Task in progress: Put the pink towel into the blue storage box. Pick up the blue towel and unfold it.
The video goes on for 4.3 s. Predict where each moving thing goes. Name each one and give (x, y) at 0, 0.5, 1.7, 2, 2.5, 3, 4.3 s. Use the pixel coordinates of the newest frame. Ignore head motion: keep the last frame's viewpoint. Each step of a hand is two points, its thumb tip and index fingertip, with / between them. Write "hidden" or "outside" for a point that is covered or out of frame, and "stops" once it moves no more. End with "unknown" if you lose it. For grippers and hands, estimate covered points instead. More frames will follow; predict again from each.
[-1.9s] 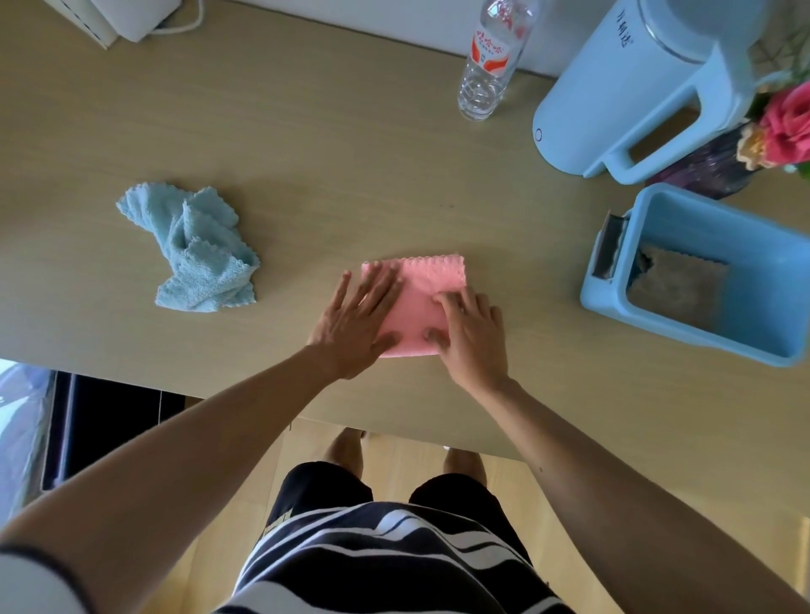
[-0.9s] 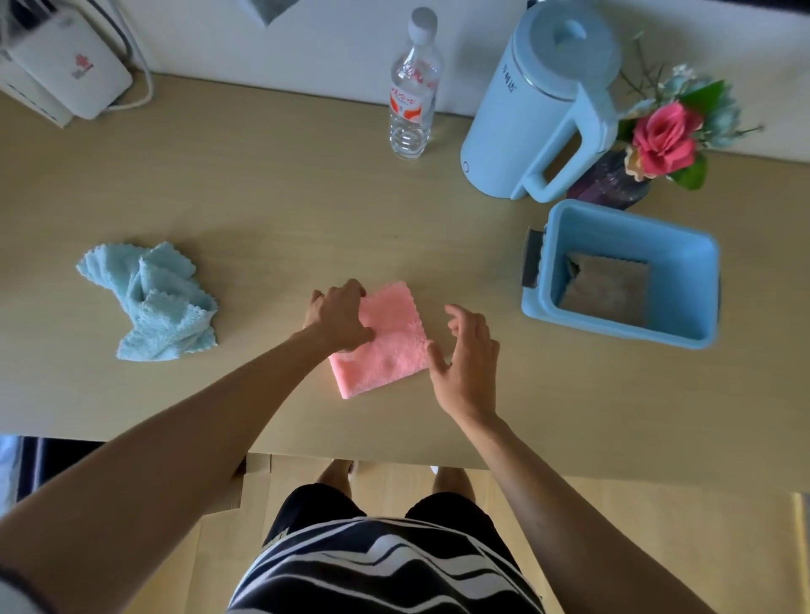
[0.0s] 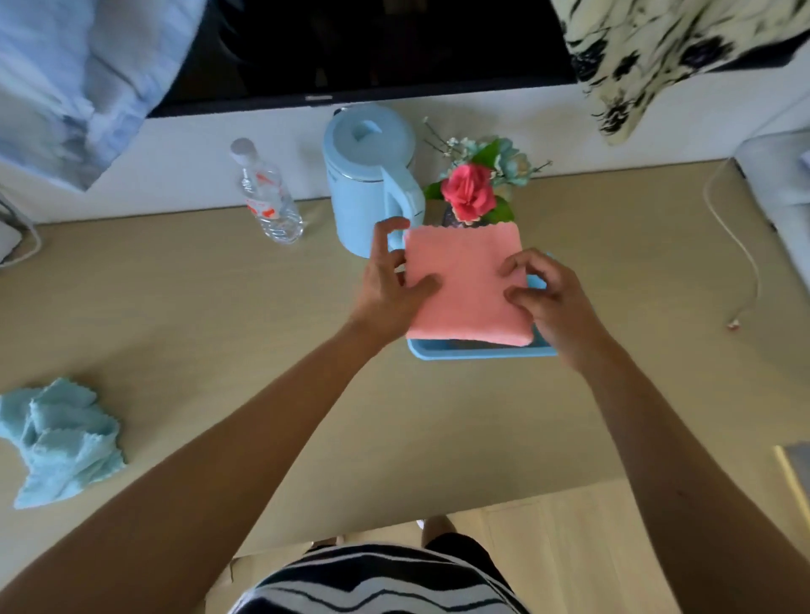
pink towel: (466, 284) (496, 309) (492, 316) (481, 316) stops
light blue towel: (61, 442) (61, 442) (61, 442) (61, 442) (61, 442) (61, 442) (173, 370)
left hand: (436, 280)/(414, 236) (487, 335)/(473, 284) (487, 336)/(478, 290) (466, 317)/(455, 295) (259, 376)/(254, 353) (119, 440)/(104, 422) (47, 393)/(25, 380)
right hand: (511, 301)/(501, 275) (522, 323)/(510, 290) (512, 315)/(503, 293) (478, 297)/(488, 275) (317, 321)/(324, 285) (170, 381)/(167, 344) (118, 351)/(117, 345)

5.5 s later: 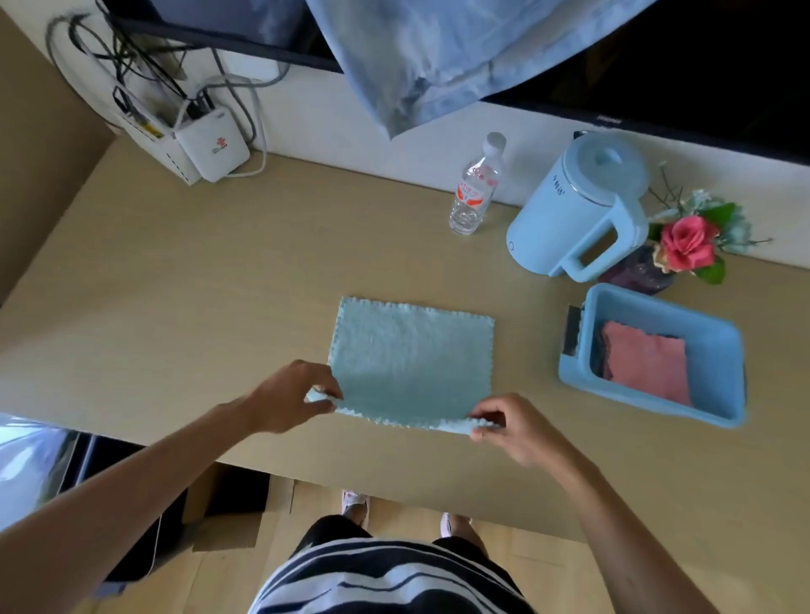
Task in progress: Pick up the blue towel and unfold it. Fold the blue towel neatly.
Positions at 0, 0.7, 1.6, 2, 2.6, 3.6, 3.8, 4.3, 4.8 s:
left hand: (334, 404)/(341, 400) (350, 343)/(349, 339) (396, 386)/(399, 344) (377, 384)/(409, 370) (367, 456)/(386, 406) (382, 357)/(382, 348) (381, 357)/(372, 340) (391, 384)/(399, 343) (399, 368)/(404, 319)
right hand: (468, 434)/(466, 422) (471, 353)/(475, 358) (443, 406)/(448, 374) (423, 453)/(411, 418) (423, 414)/(428, 412) (444, 332)/(455, 351) (442, 333)/(452, 352) (421, 381)/(426, 369) (433, 392)/(439, 366)

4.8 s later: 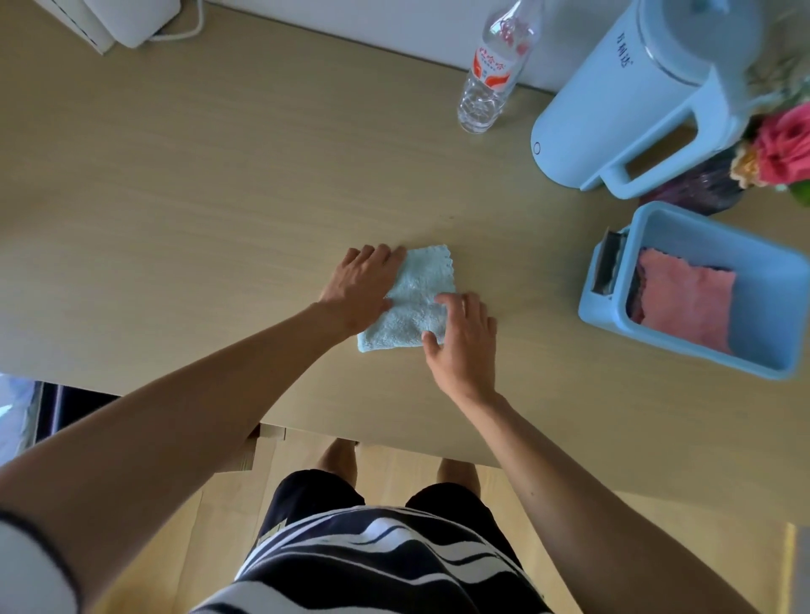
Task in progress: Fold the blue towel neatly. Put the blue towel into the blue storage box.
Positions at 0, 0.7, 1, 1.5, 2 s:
light blue towel: (409, 299) (564, 244) (770, 272) (736, 294) (697, 301)
left hand: (391, 304)/(398, 245) (558, 262)/(549, 222) (782, 262)/(721, 205) (700, 308)/(710, 257) (666, 325)/(672, 275)
right hand: (431, 334)/(439, 304) (594, 274)/(630, 251) (790, 312)/outside (768, 327)/(763, 289) (743, 324)/(736, 298)

